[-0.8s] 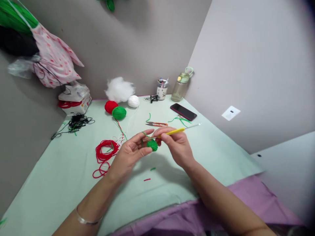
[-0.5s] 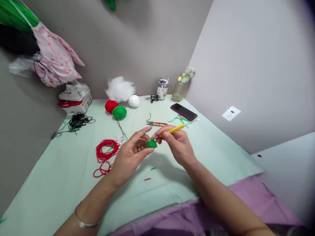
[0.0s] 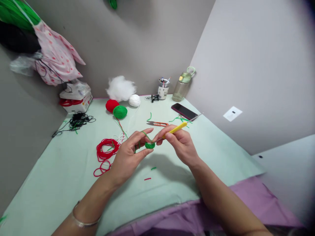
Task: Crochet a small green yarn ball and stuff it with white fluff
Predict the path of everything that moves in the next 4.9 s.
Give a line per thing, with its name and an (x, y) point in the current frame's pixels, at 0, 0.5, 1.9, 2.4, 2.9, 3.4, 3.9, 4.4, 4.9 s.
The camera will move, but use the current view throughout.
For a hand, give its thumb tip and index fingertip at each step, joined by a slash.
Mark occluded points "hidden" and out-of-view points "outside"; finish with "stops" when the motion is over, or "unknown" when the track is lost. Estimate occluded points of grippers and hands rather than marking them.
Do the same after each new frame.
yellow-handled crochet hook: (177, 128) (177, 132) (175, 166) (180, 130) (166, 159) (171, 156) (183, 127) (179, 133) (177, 125)
left hand: (153, 148)/(155, 130) (151, 147)/(153, 131) (155, 142)/(155, 130) (151, 149)/(152, 130) (154, 144)/(154, 129) (152, 141)/(153, 129) (148, 141)/(154, 130) (155, 147)/(153, 131) (155, 148)/(152, 132)
right hand: (166, 133)/(159, 141) (162, 137)/(154, 142) (158, 149)/(149, 147) (167, 134)/(162, 138) (155, 143)/(147, 141) (158, 142)/(150, 139) (172, 127)/(166, 131) (162, 134)/(155, 135) (168, 128)/(162, 135)

